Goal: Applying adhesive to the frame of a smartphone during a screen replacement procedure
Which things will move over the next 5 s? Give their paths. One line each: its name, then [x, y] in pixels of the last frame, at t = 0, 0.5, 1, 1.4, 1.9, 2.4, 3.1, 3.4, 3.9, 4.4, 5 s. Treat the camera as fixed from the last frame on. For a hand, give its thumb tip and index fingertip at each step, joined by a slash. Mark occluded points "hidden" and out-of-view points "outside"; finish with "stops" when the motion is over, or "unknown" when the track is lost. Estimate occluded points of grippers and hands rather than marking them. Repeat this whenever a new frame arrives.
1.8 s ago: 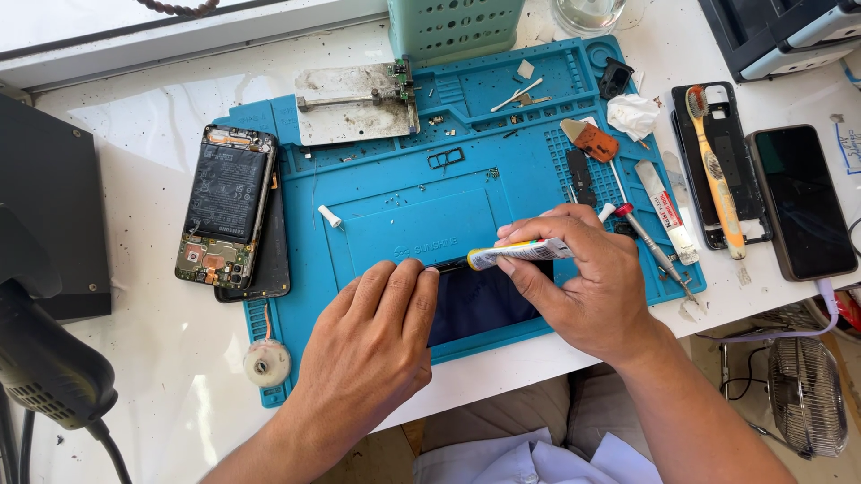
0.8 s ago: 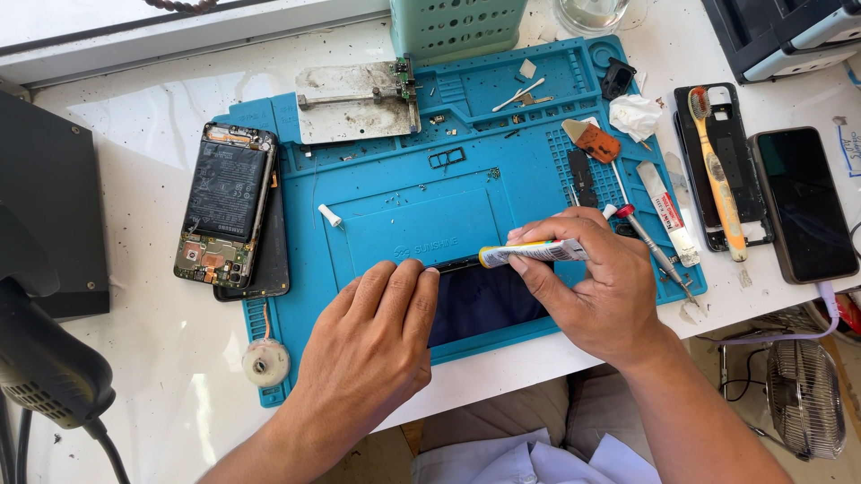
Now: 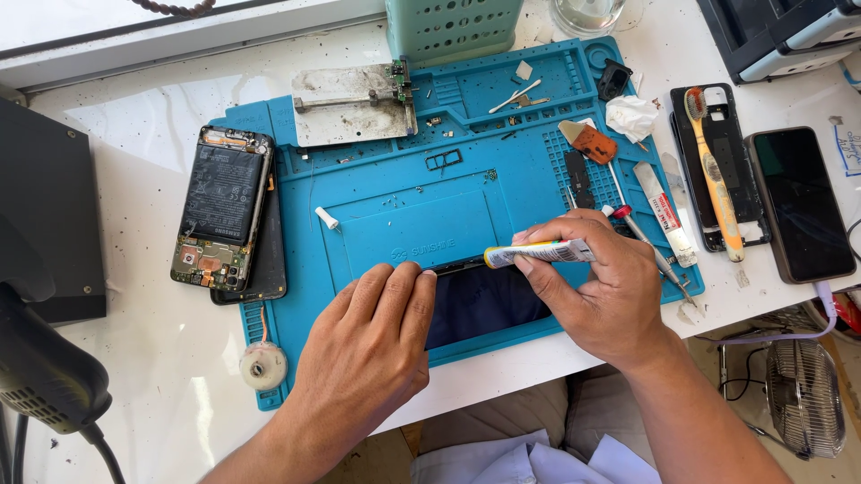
adhesive tube with yellow collar: [537, 253] [541, 252] [544, 251] [556, 249] [552, 250] [558, 250] [567, 249] [569, 248] [575, 248] [581, 247] [593, 246]
right hand: [520, 259]/[528, 240] [524, 257]/[531, 238] [528, 256]/[535, 238] [539, 253]/[549, 234] [537, 256]/[546, 237] [542, 254]/[551, 235] [551, 252]/[562, 235] [552, 251]/[564, 237] [559, 251]/[570, 237] [567, 250]/[579, 235] [576, 250]/[590, 232]

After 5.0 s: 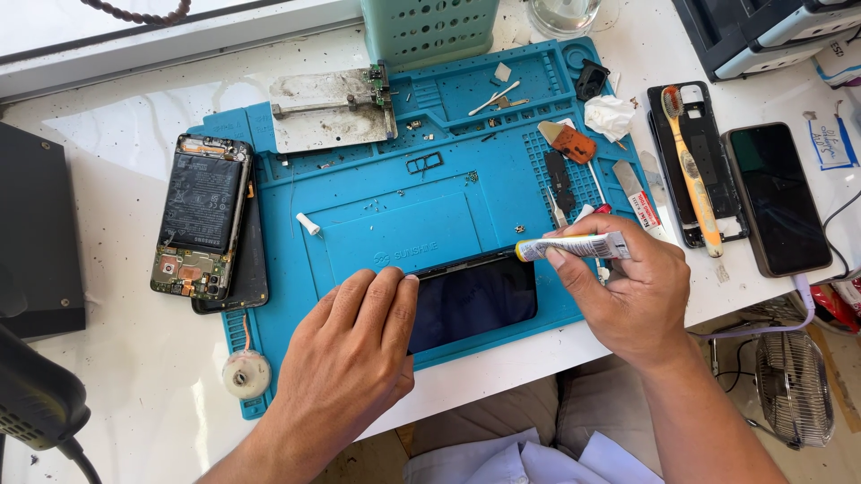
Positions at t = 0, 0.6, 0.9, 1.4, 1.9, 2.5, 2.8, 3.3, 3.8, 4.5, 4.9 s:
adhesive tube with yellow collar: [569, 247] [577, 250] [585, 248] [582, 249] [590, 248] [599, 246] [593, 246] [599, 245] [610, 245] [666, 254] [717, 283]
left hand: [391, 339]/[411, 276] [391, 315]/[413, 277] [392, 316]/[413, 278] [391, 320]/[413, 277] [390, 319]/[413, 278] [393, 319]/[413, 278] [389, 322]/[413, 278] [390, 323]/[413, 277] [388, 324]/[413, 277] [393, 354]/[407, 274] [420, 363]/[397, 290]
right hand: [552, 251]/[566, 233] [563, 252]/[574, 235] [568, 250]/[585, 233] [566, 251]/[580, 235] [572, 249]/[586, 233] [581, 247]/[597, 231] [577, 249]/[592, 230] [582, 248]/[597, 234] [592, 246]/[612, 228] [647, 253]/[674, 239] [698, 282]/[722, 271]

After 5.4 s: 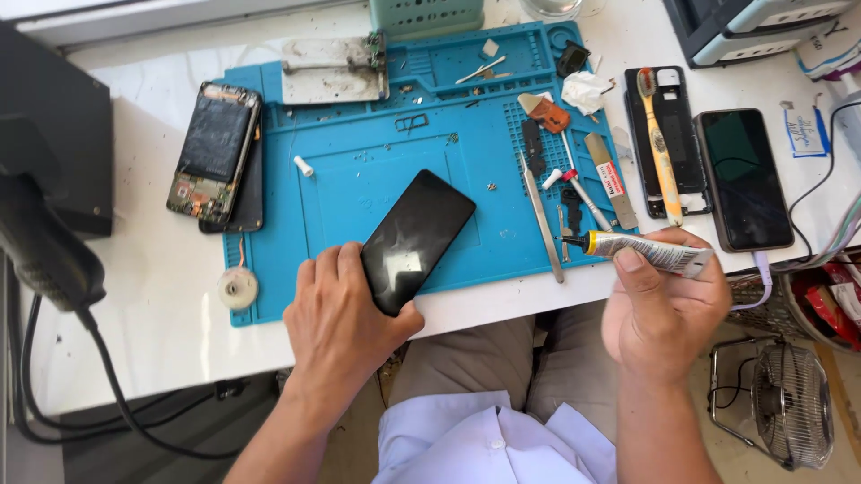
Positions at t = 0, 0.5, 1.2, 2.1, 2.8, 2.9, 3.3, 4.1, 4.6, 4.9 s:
adhesive tube with yellow collar: [643, 251] [546, 299] [527, 301] [533, 318] [537, 321] [538, 321] [543, 323] [532, 334] [568, 329] [581, 342]
black smartphone with new screen: [405, 253] [434, 256] [439, 258] [443, 262] [445, 262] [444, 262] [444, 262] [443, 264] [453, 261] [452, 258]
left hand: [406, 306]/[359, 253] [450, 325]/[383, 279] [460, 323]/[391, 284] [470, 325]/[397, 288] [467, 327]/[405, 299] [466, 327]/[406, 298] [465, 323]/[406, 298] [466, 322]/[405, 299] [492, 310]/[420, 289] [489, 307]/[419, 288]
right hand: [627, 255]/[658, 241] [550, 309]/[550, 290] [531, 306]/[536, 288] [532, 324]/[537, 304] [538, 324]/[540, 304] [539, 326]/[541, 306] [549, 328]/[548, 308] [538, 338]/[534, 318] [572, 337]/[570, 320] [588, 351]/[587, 333]

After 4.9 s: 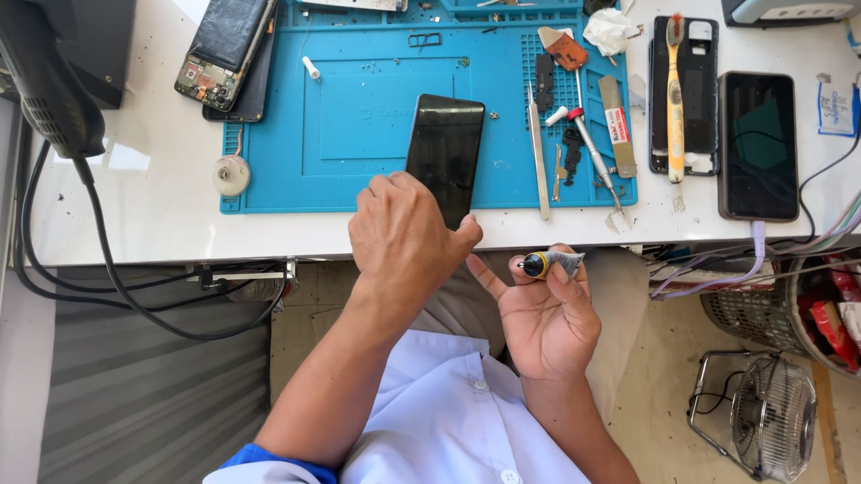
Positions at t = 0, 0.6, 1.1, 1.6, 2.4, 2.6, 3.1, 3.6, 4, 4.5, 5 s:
adhesive tube with yellow collar: [552, 263] [538, 260] [537, 261] [535, 262] [530, 262] [528, 262] [529, 259] [534, 240] [544, 224] [552, 177] [570, 119]
black smartphone with new screen: [441, 171] [445, 170] [444, 167] [443, 166] [440, 173] [439, 174] [429, 174] [410, 171] [408, 178] [406, 193] [419, 166]
left hand: [470, 226]/[404, 196] [477, 226]/[407, 199] [471, 205]/[402, 200] [390, 142]/[425, 112] [429, 146]/[484, 152] [439, 147]/[484, 152] [422, 139]/[444, 134] [382, 155]/[413, 136] [349, 173]/[391, 137] [358, 228]/[377, 168] [384, 211]/[385, 152]
right hand: [557, 273]/[558, 256] [543, 268]/[546, 249] [542, 268]/[545, 251] [539, 270]/[542, 254] [533, 271]/[539, 257] [533, 271]/[536, 257] [530, 268]/[538, 253] [538, 247]/[543, 235] [550, 231]/[555, 214] [564, 182]/[561, 169] [579, 126]/[575, 111]

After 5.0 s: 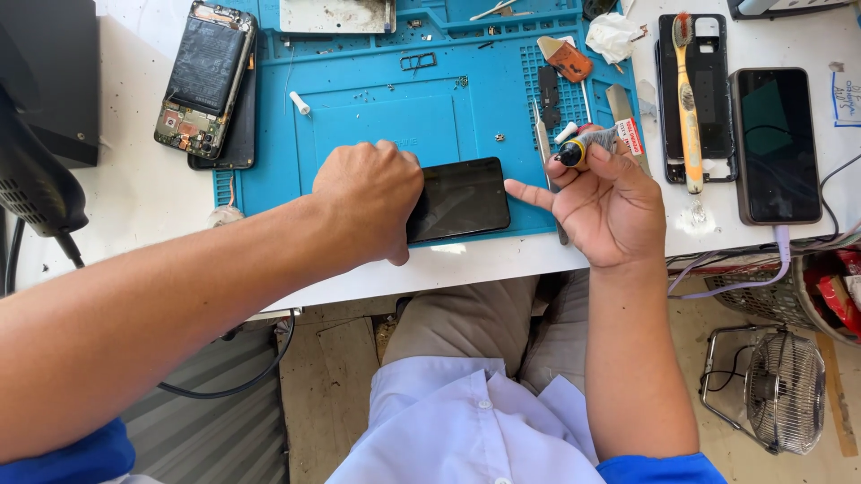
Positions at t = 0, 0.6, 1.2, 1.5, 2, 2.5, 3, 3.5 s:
adhesive tube with yellow collar: [587, 144] [590, 125] [574, 145] stops
black smartphone with new screen: [426, 203] [435, 184] [421, 194] [421, 193] [418, 187] [416, 188] [416, 202] [414, 202]
left hand: [392, 251]/[388, 187] [399, 236]/[392, 170] [386, 252]/[381, 183] [387, 248]/[381, 179] [409, 224]/[417, 145] [423, 141]/[450, 120] [463, 161]/[498, 159] [483, 164]/[495, 168]
right hand: [597, 151]/[591, 135] [599, 133]/[596, 119] [577, 155]/[587, 138] stops

